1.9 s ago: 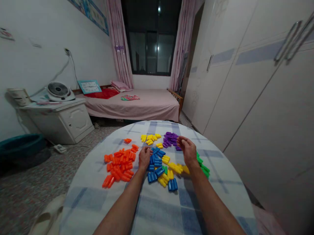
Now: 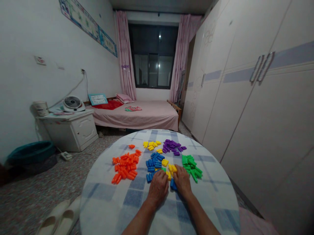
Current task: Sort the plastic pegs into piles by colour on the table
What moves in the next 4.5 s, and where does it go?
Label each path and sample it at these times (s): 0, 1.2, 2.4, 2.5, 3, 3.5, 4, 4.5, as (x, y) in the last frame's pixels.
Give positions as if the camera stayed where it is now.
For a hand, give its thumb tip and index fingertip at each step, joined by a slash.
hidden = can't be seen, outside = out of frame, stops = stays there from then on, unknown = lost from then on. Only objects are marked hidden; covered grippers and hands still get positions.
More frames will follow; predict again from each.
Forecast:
bunch of yellow pegs: (172, 168) (161, 166) (151, 139) (149, 143) (149, 143) hidden hidden hidden
left hand: (166, 180)/(169, 180) (163, 164)/(160, 162) (155, 144)/(156, 139) (160, 150)/(161, 147) (159, 154)/(157, 152) (157, 148)/(156, 147) (166, 159)/(167, 155) (167, 166)/(169, 161)
right hand: (176, 171)/(175, 166) (165, 170)/(161, 163) (138, 190)/(139, 191) (138, 190)/(138, 191) (141, 192)/(140, 189) (143, 193)/(139, 189) stops

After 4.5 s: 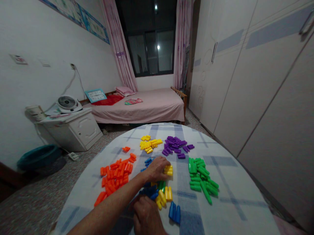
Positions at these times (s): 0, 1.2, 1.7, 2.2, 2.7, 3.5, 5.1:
yellow peg block: (168, 170) (154, 152) hidden hidden hidden hidden hidden
yellow peg block: (168, 193) (171, 192) (150, 152) hidden hidden hidden hidden
yellow peg block: (154, 184) (154, 184) (154, 184) (155, 181) (156, 178) (153, 155) hidden
left hand: (167, 176)/(171, 168) (169, 201)/(174, 190) (154, 159)/(154, 154) (154, 178)/(159, 174) (157, 188)/(160, 173) (154, 162)/(155, 152) (163, 193)/(162, 185)
right hand: (136, 215)/(131, 212) (132, 211)/(131, 201) (134, 216)/(129, 213) (135, 217)/(131, 213) (135, 218)/(129, 211) stops

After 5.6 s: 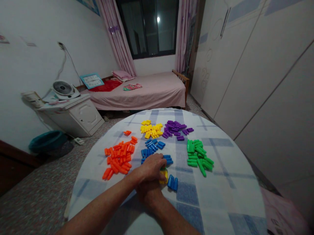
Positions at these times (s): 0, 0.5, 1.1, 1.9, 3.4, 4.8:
yellow peg block: (164, 176) (167, 171) (147, 136) hidden hidden hidden
green peg block: hidden hidden (163, 166) (163, 166) (163, 166) (191, 159)
left hand: (165, 181)/(164, 170) (167, 174)/(166, 170) (150, 137)/(148, 135) (159, 142)/(159, 139) (144, 157)/(149, 156) (145, 157)/(148, 160)
right hand: (136, 181)/(133, 173) (136, 180)/(130, 175) (138, 187)/(133, 184) (142, 180)/(137, 180) (172, 159)/(170, 152) (190, 162)/(190, 155)

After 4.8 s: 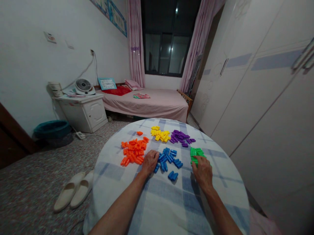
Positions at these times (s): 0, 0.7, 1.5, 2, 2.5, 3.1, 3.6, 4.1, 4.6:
green peg block: (195, 161) hidden hidden (198, 177) (198, 177) (198, 177) (198, 177) (199, 176) hidden
pile of green pegs: (197, 155) (197, 155) (197, 155) (197, 155) (197, 155) (197, 155) (197, 155) (200, 160) (197, 167)
left hand: (158, 153)/(159, 157) (159, 145)/(162, 150) (158, 145)/(162, 150) (158, 145)/(162, 150) (159, 145)/(161, 149) (160, 146)/(160, 145) (158, 166)/(156, 156) (204, 196)/(207, 177) (202, 187)/(192, 157)
right hand: (195, 162)/(194, 157) (171, 145)/(168, 141) (167, 137)/(166, 135) (172, 157)/(175, 151) (162, 167)/(166, 152) (175, 163)/(176, 158) (174, 167)/(171, 159) (201, 150)/(199, 148) (196, 153)/(193, 151)

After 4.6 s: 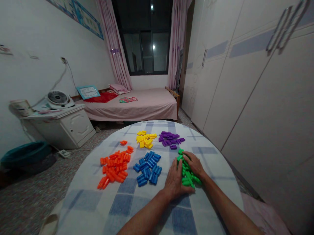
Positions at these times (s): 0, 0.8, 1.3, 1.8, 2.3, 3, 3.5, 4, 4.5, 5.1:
pile of green pegs: (187, 171) (181, 176) (179, 181) (170, 189) (170, 194) (165, 202) (167, 199) stops
left hand: (193, 194)/(181, 160) (202, 213)/(191, 177) (195, 209)/(189, 195) (177, 229)/(179, 211) outside/(171, 218) (145, 186)/(149, 186) (137, 184)/(138, 180) (134, 177)/(136, 173) (136, 178)/(139, 174) (142, 156)/(147, 158)
right hand: (184, 155)/(182, 153) (182, 156)/(179, 153) (171, 163)/(168, 163) (168, 178)/(166, 166) (168, 181)/(165, 176) (161, 190)/(158, 188) (161, 190)/(158, 188) (171, 179)/(167, 179) (166, 185)/(164, 184) (166, 141)/(166, 136)

